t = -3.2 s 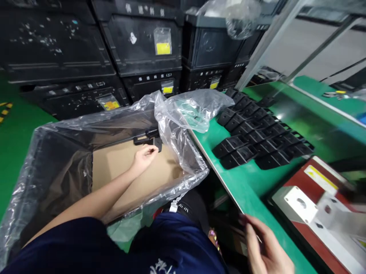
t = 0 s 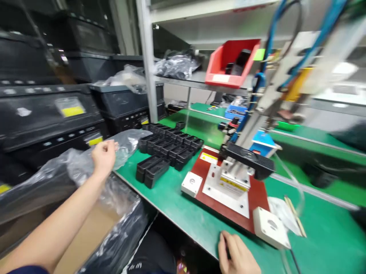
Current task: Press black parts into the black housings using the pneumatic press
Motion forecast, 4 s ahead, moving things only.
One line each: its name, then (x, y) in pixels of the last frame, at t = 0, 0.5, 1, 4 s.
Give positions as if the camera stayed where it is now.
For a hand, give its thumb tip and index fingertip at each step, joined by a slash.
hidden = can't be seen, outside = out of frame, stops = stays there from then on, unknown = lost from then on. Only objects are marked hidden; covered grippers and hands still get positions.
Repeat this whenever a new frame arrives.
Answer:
black ribbed plastic plate: (247, 158) (239, 157) (238, 161) (249, 160)

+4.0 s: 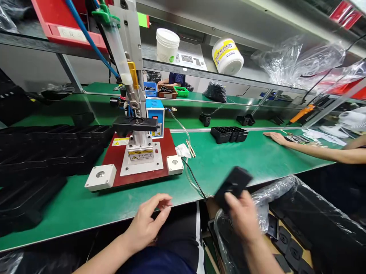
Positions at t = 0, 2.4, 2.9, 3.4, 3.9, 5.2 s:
black plastic housing: (233, 188) (139, 195) (135, 117) stops
left hand: (165, 208)/(171, 202) (132, 208)/(124, 182) (133, 120)/(117, 106) (129, 119)/(129, 122) (127, 119)/(129, 123) (116, 107)/(124, 113)
right hand: (231, 195)/(226, 194) (152, 199)/(153, 171) (146, 115)/(144, 102) (147, 104)/(143, 107) (148, 107)/(143, 107) (152, 113)/(143, 111)

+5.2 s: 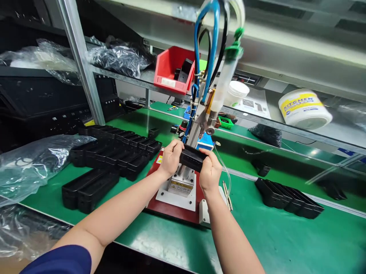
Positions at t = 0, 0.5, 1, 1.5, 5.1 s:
black plastic housing: (192, 158) (195, 154) (196, 157) (168, 227) (99, 187)
left hand: (180, 143)/(182, 148) (180, 139)/(187, 141) (179, 143)/(186, 143) (155, 248)/(174, 222) outside
right hand: (208, 157)/(199, 151) (211, 153)/(201, 149) (217, 157)/(206, 151) (180, 229)/(165, 216) (98, 253)/(91, 239)

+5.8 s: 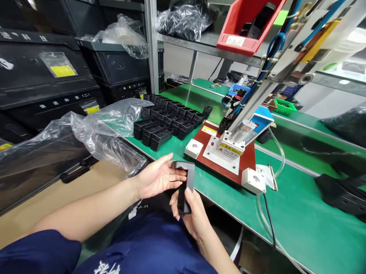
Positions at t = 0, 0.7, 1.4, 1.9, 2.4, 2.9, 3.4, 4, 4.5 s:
black ribbed plastic plate: (185, 186) (201, 191) (205, 213) (207, 211) (208, 196) (202, 189) (198, 189) (204, 185) (230, 173)
left hand: (174, 154)/(187, 166) (195, 192)/(199, 172) (190, 216)/(200, 179) (192, 209)/(200, 185) (194, 198)/(204, 171) (194, 186)/(204, 169) (193, 181)/(202, 165) (202, 174)/(207, 160) (224, 186)/(240, 155)
right hand: (186, 187)/(176, 185) (206, 198)/(205, 184) unknown

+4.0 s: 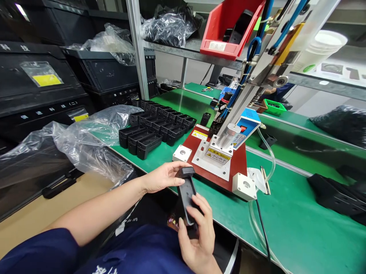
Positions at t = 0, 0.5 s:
black ribbed plastic plate: (188, 196) (211, 184)
left hand: (185, 184)/(191, 168) (207, 198)/(221, 163)
right hand: (186, 222)/(187, 211) (210, 193)/(212, 177)

